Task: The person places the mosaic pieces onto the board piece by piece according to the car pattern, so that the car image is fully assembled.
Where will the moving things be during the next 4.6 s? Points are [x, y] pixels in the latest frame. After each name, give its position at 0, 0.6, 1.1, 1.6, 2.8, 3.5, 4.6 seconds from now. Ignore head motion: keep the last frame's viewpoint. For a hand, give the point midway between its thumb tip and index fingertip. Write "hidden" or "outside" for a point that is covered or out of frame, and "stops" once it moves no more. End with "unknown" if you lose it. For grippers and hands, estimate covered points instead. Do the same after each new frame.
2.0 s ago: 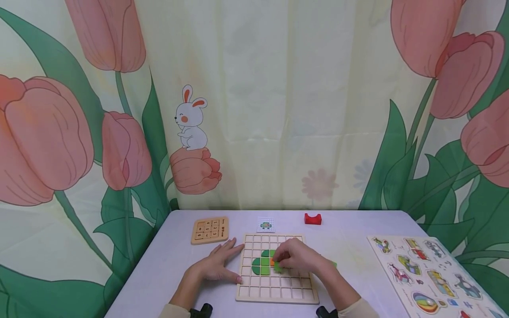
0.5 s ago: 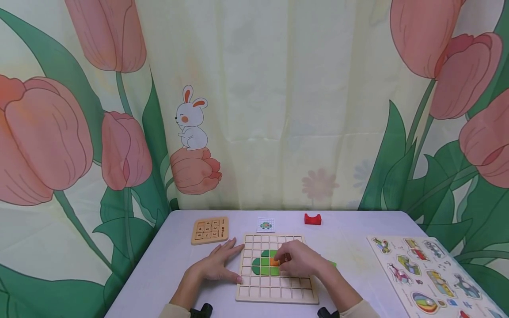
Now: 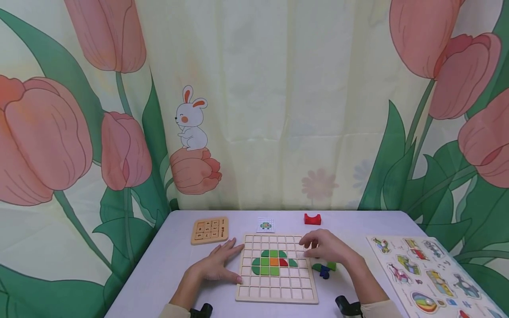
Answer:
light green square tile: [332, 266] [331, 265] [331, 263] [330, 259] [289, 260] [283, 271] [284, 272]
right hand: [304, 252] [331, 264] [334, 265] [332, 261] [289, 259] [283, 272] [312, 260]

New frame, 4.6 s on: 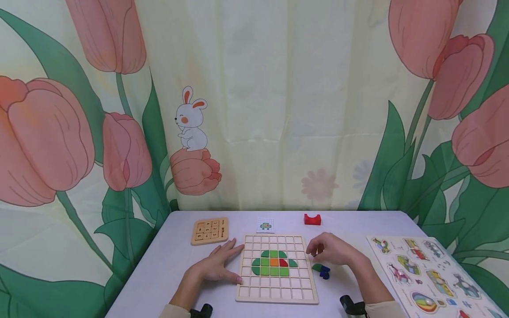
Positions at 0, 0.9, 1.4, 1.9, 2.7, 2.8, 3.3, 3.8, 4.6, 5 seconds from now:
dark green quarter-circle tile: [317, 267] [316, 265] [317, 263] [308, 255] [294, 270] stops
right hand: [312, 260] [318, 268] [318, 267] [308, 258] [295, 269] [296, 270] [295, 274] [291, 273] [294, 271] [314, 256]

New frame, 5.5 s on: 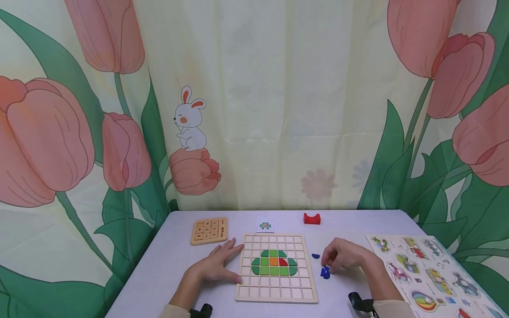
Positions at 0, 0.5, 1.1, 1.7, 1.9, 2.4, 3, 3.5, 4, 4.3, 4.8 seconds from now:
blue semicircle tile: [327, 269] [326, 266] [324, 262] [323, 262] [321, 261] [313, 251] [285, 252] [265, 274] [262, 283] stops
right hand: [329, 270] [328, 268] [326, 265] [325, 265] [324, 265] [313, 253] [286, 256] [266, 277] [264, 286] [264, 287] [266, 277]

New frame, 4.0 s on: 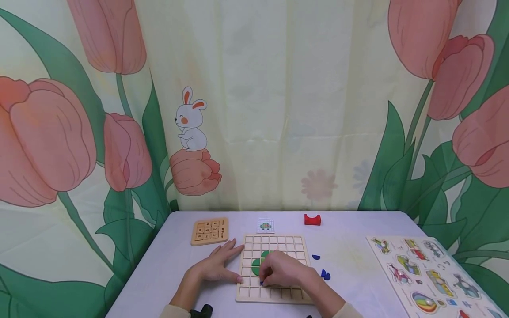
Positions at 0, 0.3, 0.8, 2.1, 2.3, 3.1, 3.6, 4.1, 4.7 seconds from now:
blue semicircle tile: [316, 257] [316, 257] [316, 257] [315, 257] [315, 257] [314, 255] [288, 252] [273, 263] [267, 279]
right hand: [264, 287] [264, 287] [266, 278] [317, 260] [316, 260] [316, 258] [290, 253] [274, 264] [265, 282]

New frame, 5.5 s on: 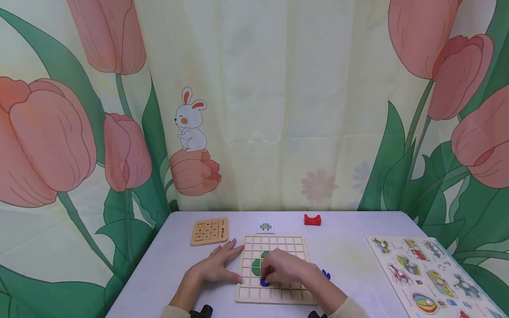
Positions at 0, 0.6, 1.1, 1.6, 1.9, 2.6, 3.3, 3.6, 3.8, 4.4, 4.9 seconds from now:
blue semicircle tile: [324, 272] [324, 272] [324, 272] [323, 274] [322, 272] [318, 265] [289, 277] [285, 282] stops
right hand: [264, 283] [287, 249] [316, 250] [324, 272] [322, 275] [319, 269] [290, 276] [286, 282] [286, 284] [286, 286] [297, 255]

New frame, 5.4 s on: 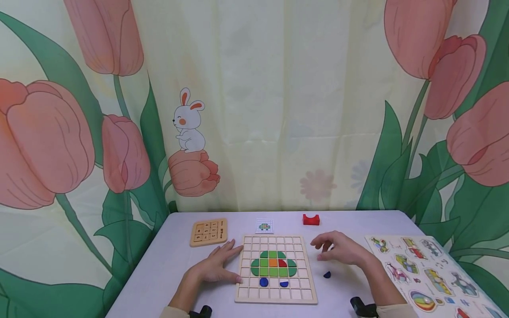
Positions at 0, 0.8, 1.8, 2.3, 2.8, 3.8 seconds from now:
blue semicircle tile: [327, 275] [327, 275] [309, 258] [290, 263] [283, 276] [282, 281]
right hand: [317, 255] [328, 276] [309, 260] [290, 263] [283, 276] [281, 283]

